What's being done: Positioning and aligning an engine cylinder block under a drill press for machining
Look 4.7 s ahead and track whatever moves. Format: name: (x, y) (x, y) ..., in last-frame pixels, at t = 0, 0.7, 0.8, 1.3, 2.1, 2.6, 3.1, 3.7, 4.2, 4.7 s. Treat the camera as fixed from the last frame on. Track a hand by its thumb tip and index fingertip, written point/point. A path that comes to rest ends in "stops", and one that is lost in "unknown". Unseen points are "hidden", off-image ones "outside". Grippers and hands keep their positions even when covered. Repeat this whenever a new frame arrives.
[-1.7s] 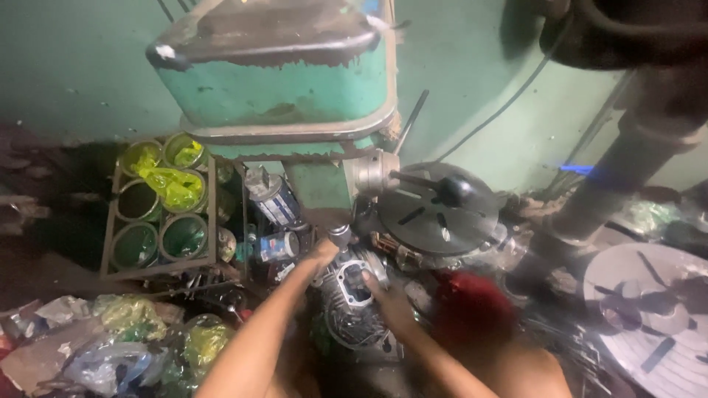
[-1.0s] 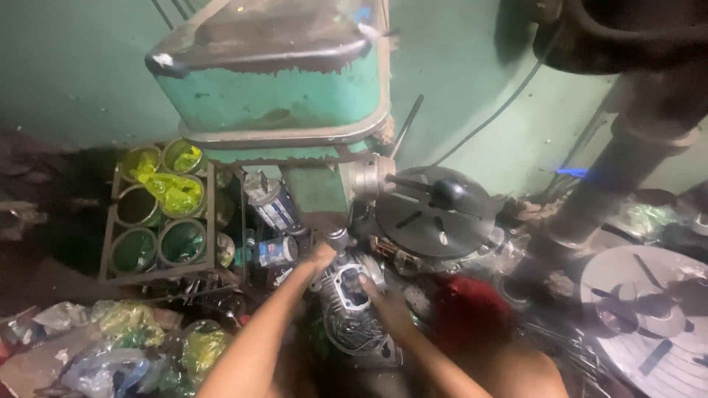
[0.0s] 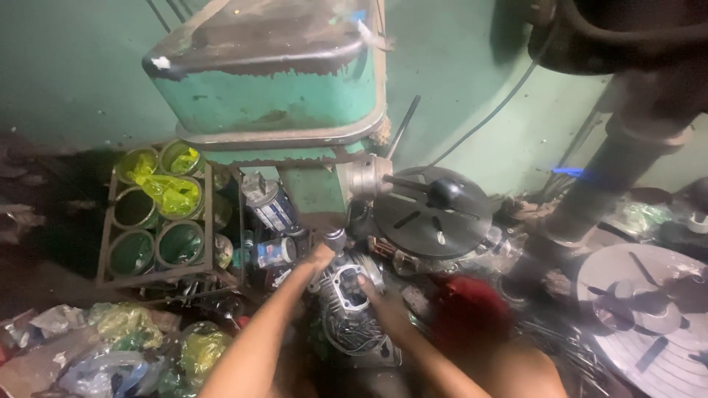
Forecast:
right hand: (360, 276)/(352, 276) (362, 276)/(358, 272) (363, 277)/(368, 267) (362, 278)/(349, 286) (360, 278)/(356, 278) (360, 277)/(351, 283) (360, 278)/(353, 278) (359, 276)/(373, 271) (360, 277)/(358, 272) (358, 275)/(360, 272)

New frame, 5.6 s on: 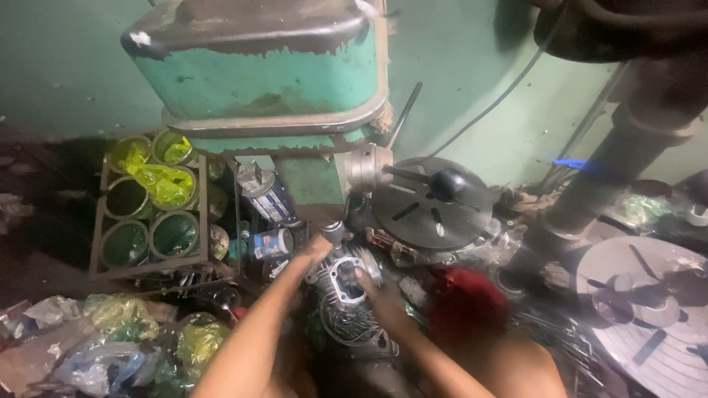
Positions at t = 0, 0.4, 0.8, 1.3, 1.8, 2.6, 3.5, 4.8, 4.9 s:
left hand: (345, 239)/(351, 236) (345, 238)/(347, 230) (345, 235)/(348, 229) (330, 242)/(330, 248) (355, 230)/(352, 231) (352, 234)/(355, 229) (356, 230)/(352, 228) (357, 234)/(359, 232) (359, 235)/(360, 228)
right hand: (356, 269)/(350, 269) (355, 270)/(351, 271) (360, 269)/(359, 265) (361, 269)/(361, 254) (358, 271)/(353, 269) (359, 269)/(353, 270) (359, 270)/(353, 275) (360, 271)/(375, 268) (362, 271)/(368, 266)

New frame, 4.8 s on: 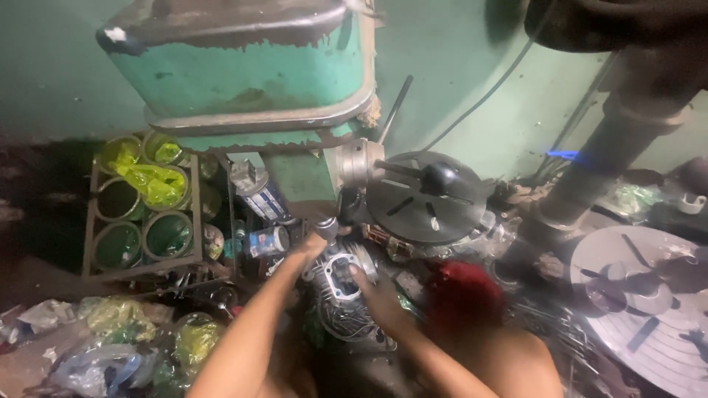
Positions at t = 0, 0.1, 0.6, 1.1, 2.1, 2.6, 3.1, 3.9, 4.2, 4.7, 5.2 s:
right hand: (353, 266)/(369, 263) (354, 266)/(361, 261) (353, 267)/(362, 265) (353, 266)/(361, 265) (352, 265)/(368, 267) (352, 264)/(341, 272) (352, 268)/(354, 275) (351, 266)/(371, 268) (351, 266)/(368, 266) stops

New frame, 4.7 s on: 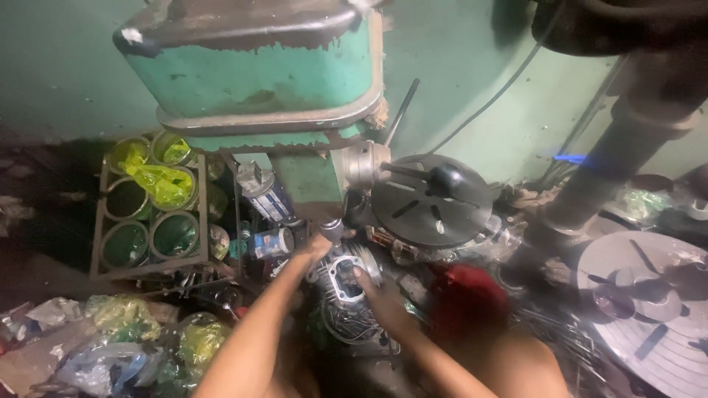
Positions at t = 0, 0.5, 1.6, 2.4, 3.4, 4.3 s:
right hand: (355, 268)/(368, 270) (356, 269)/(370, 271) (356, 269)/(357, 275) (357, 269)/(354, 273) (356, 269)/(348, 284) (354, 269)/(350, 284)

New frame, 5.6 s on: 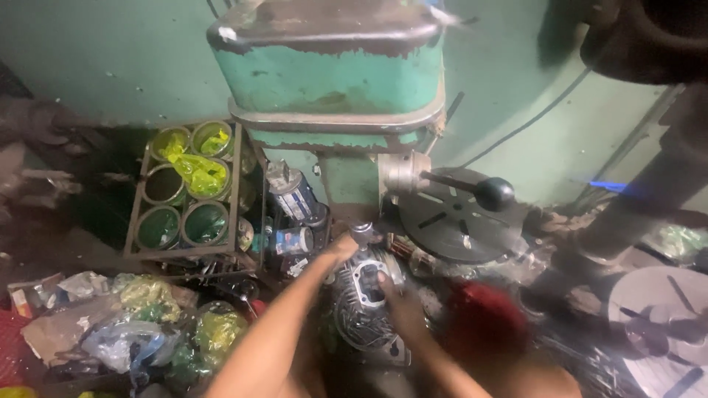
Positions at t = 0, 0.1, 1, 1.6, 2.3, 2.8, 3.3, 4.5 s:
left hand: (375, 238)/(381, 238) (376, 238)/(378, 238) (371, 238)/(380, 235) (373, 236)/(379, 233) (372, 231)/(376, 231) (373, 233)/(378, 234) (373, 234)/(374, 233) (290, 110)/(297, 112)

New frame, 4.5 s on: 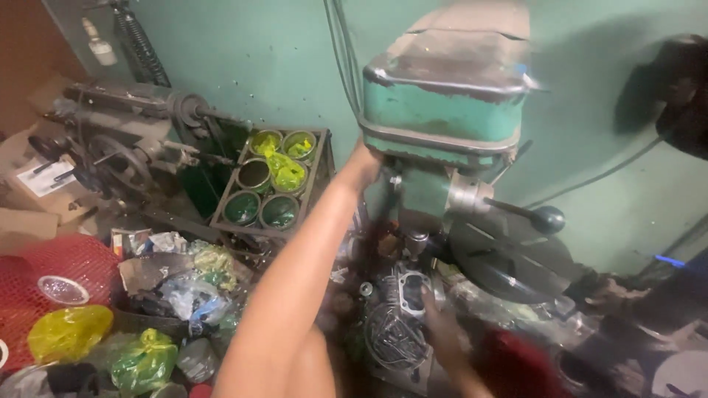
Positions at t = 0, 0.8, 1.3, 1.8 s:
left hand: (387, 128)/(392, 131) (396, 264)/(404, 277) (396, 266)/(401, 277) (392, 269)/(393, 275)
right hand: (423, 286)/(423, 292) (450, 301)/(453, 319) (561, 293)/(548, 324) (484, 318)/(469, 317)

